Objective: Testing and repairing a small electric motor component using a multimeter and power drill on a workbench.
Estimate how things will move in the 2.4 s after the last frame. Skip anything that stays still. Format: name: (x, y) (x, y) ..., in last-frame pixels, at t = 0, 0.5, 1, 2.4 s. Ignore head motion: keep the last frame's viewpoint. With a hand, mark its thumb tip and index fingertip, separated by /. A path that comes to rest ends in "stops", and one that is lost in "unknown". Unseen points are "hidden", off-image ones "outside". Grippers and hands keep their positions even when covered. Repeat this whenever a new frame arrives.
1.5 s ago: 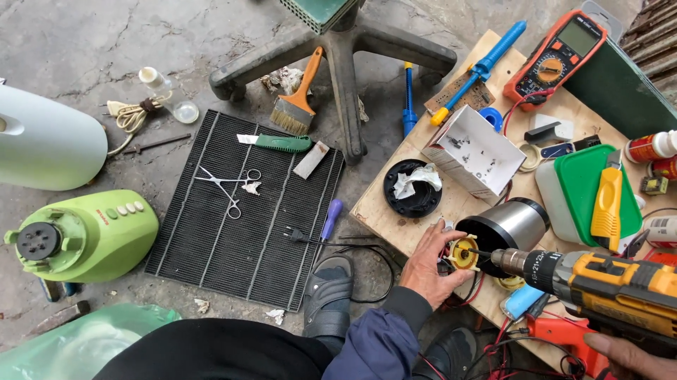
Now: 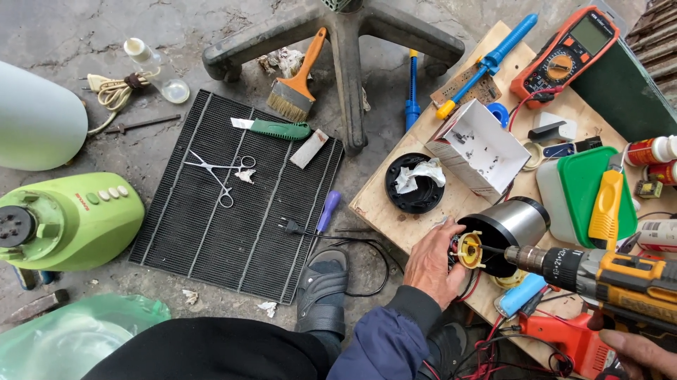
yellow and black cordless drill: (633, 288) (632, 287) (631, 286) (617, 271)
left hand: (458, 267)/(464, 227) (459, 266)/(465, 228) (459, 268)/(466, 229) (479, 275)/(470, 235)

